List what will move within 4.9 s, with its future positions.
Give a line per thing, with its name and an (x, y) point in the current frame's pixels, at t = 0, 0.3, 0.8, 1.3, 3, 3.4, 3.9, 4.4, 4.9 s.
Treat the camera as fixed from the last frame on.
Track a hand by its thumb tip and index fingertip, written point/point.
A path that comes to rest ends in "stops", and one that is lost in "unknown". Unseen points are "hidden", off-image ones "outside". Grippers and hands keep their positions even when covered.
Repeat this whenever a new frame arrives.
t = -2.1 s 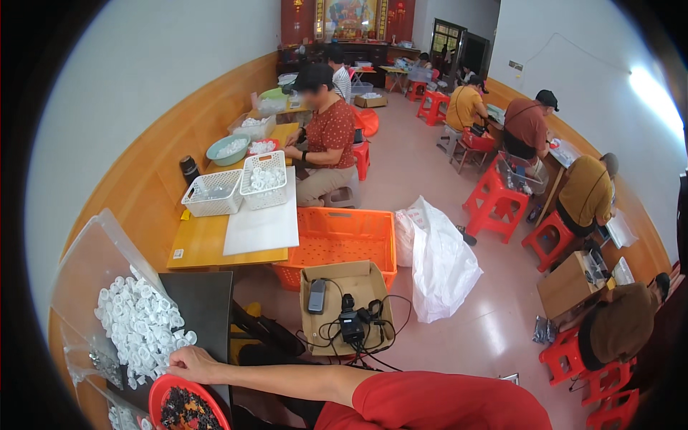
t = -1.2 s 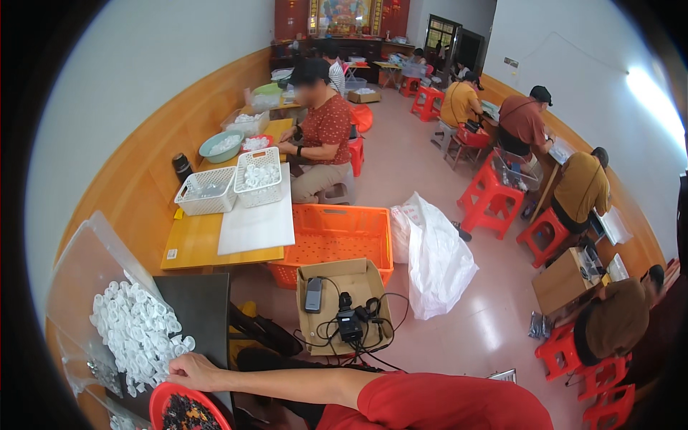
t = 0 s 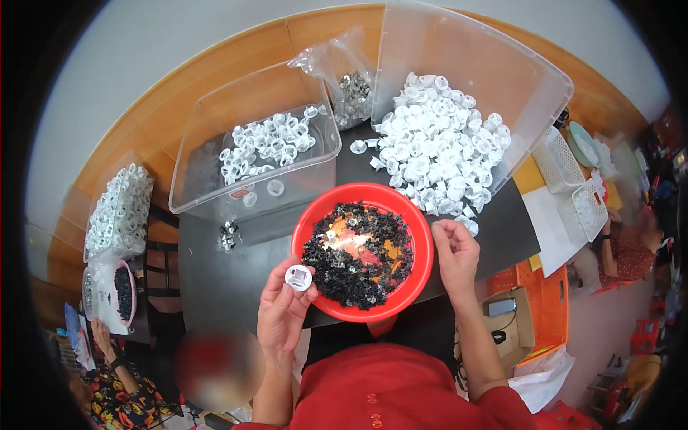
white round plastic socket: (298, 278) (299, 285) (301, 285) (305, 280) (343, 280) (345, 277) stops
small metal clip: hidden hidden hidden (327, 268) hidden (346, 277) stops
left hand: (287, 285)/(294, 258) (280, 281)/(302, 265) (282, 281)/(304, 267) (321, 277)/(317, 269) (333, 274)/(351, 259) (333, 270)/(349, 255) (338, 280)/(338, 255) (344, 279)/(344, 259) (341, 276)/(344, 253)
right hand: (435, 227)/(432, 229) (364, 234)/(365, 229) (336, 235)/(339, 231) (335, 268)/(342, 272) (360, 285)/(352, 278) (361, 277)/(358, 269) (354, 276)/(350, 270) (360, 274)/(355, 270) (362, 273)/(357, 267)

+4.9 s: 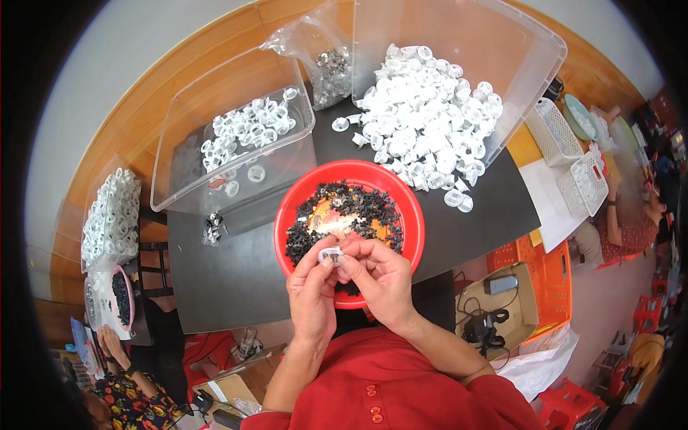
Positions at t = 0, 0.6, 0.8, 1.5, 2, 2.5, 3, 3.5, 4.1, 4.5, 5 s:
white round plastic socket: (330, 257) (305, 261) (308, 263) (309, 262) (317, 264) (323, 270) (320, 269) (321, 270) (321, 269) (328, 274) (328, 285)
small metal clip: (331, 258) (306, 263) (309, 263) hidden hidden hidden hidden hidden hidden hidden hidden
left hand: (327, 261)/(328, 236) (300, 265)/(302, 240) (307, 267)/(308, 242) (314, 263)/(312, 245) (320, 260)/(322, 250) (320, 264)/(327, 258) (320, 264)/(326, 258) (323, 265)/(329, 258) (327, 263)/(332, 261) (335, 271)/(339, 276) (342, 284)/(342, 288)
right hand: (347, 257)/(342, 251) (352, 214)/(355, 208) (347, 214)/(350, 207) (343, 219)/(344, 211) (337, 256)/(333, 250) (337, 261)/(330, 254) (347, 262)/(320, 254) (345, 263)/(327, 256) (346, 267)/(346, 260) (350, 265)/(349, 259) (359, 283)/(352, 277)

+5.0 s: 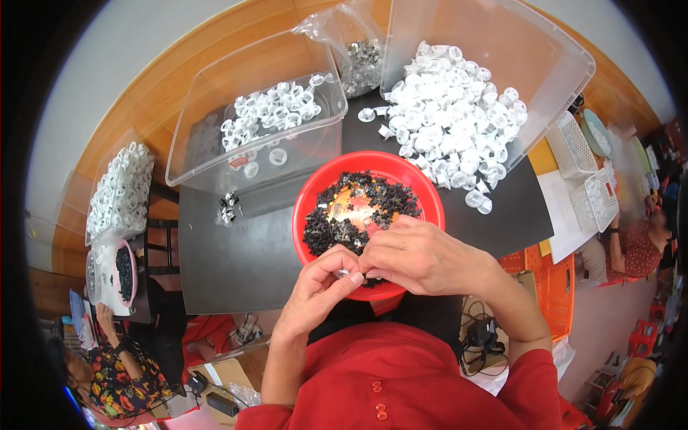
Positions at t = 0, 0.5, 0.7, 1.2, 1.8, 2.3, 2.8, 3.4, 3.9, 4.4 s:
white round plastic socket: (345, 274) (356, 256) (359, 260) (356, 263) (360, 266) (361, 263) (370, 272) hidden hidden hidden
left hand: (360, 274)/(359, 279) (342, 253)/(361, 234) (345, 257)/(363, 239) (347, 262)/(359, 242) (347, 265)/(363, 244) (355, 272)/(359, 248) (362, 271)/(366, 248) (373, 320)/(373, 311) (348, 239)/(338, 229) (358, 237)/(345, 225)
right hand: (377, 275)/(372, 268) (376, 263)/(379, 254) (374, 268)/(379, 260) (370, 276)/(378, 269) (375, 277)/(382, 273) (371, 278)/(376, 270) (387, 274)/(382, 263) (512, 179)/(511, 179) (500, 175)/(500, 175) (500, 177)/(500, 178)

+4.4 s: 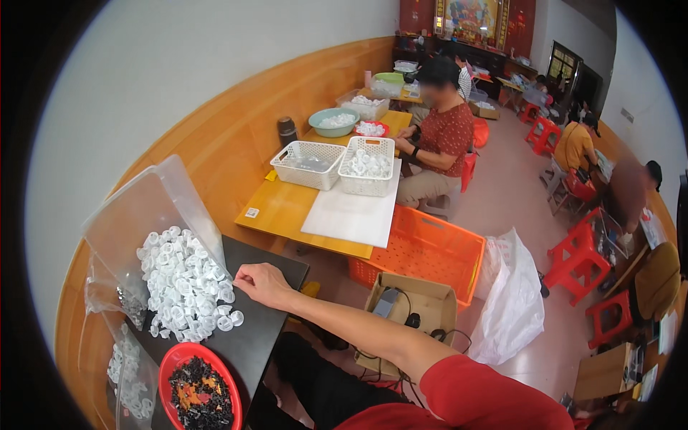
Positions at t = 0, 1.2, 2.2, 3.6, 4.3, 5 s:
left hand: (254, 395)/(243, 396) (296, 413)/(267, 407) outside unknown

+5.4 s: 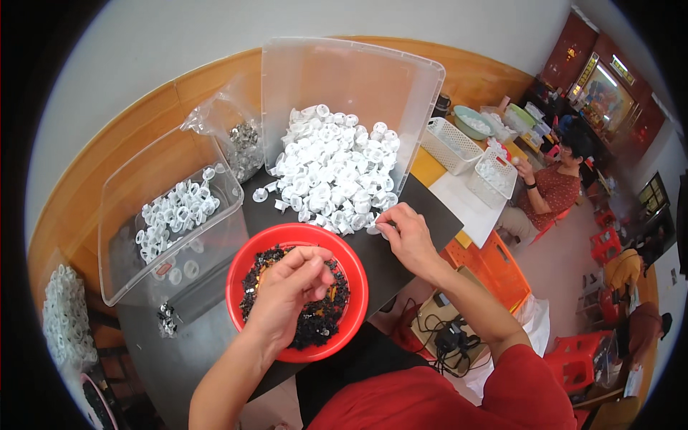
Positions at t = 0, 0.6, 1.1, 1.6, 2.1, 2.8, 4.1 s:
white round plastic socket: (374, 226) (320, 250) (230, 205) (265, 227) (270, 235) hidden hidden
small metal clip: hidden hidden hidden hidden hidden (314, 261) (300, 241)
left hand: (318, 257)/(330, 257) (323, 265)/(323, 234) (223, 210)/(233, 186) (266, 233)/(268, 202) (272, 232)/(278, 214) (301, 262)/(301, 252) (297, 253)/(291, 250)
right hand: (381, 226)/(382, 218) (334, 243)/(326, 243) (319, 268)/(316, 261) (323, 289)/(319, 283) (312, 307)/(308, 299) (319, 255)/(317, 268) (313, 241)/(309, 240)

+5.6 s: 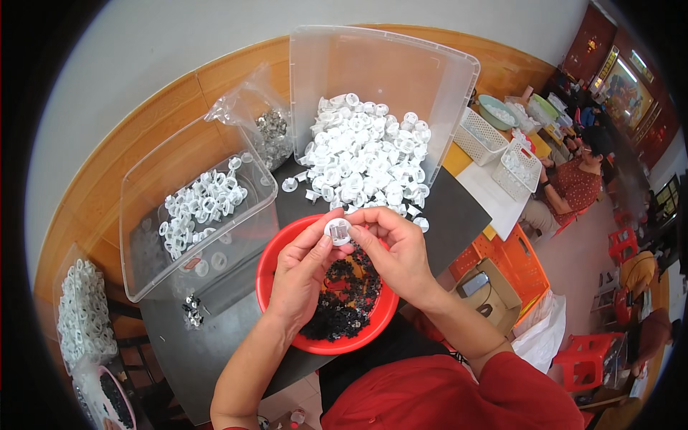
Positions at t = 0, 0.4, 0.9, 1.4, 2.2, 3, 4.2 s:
white round plastic socket: (339, 231) (338, 231) (339, 234) (329, 238) (287, 216) (282, 217) (320, 243)
small metal clip: (340, 232) (338, 232) (339, 236) (331, 239) (290, 219) (285, 219) hidden
left hand: (331, 238)/(338, 212) (326, 237)/(335, 210) (333, 238)/(341, 212) (326, 239)/(334, 216) (277, 217)/(283, 187) (275, 214)/(287, 193) (334, 240)/(338, 244)
right hand: (353, 234)/(350, 223) (357, 233)/(356, 220) (344, 234)/(344, 220) (340, 241)/(337, 231) (351, 263)/(350, 256) (312, 273)/(310, 268) (353, 245)/(351, 237)

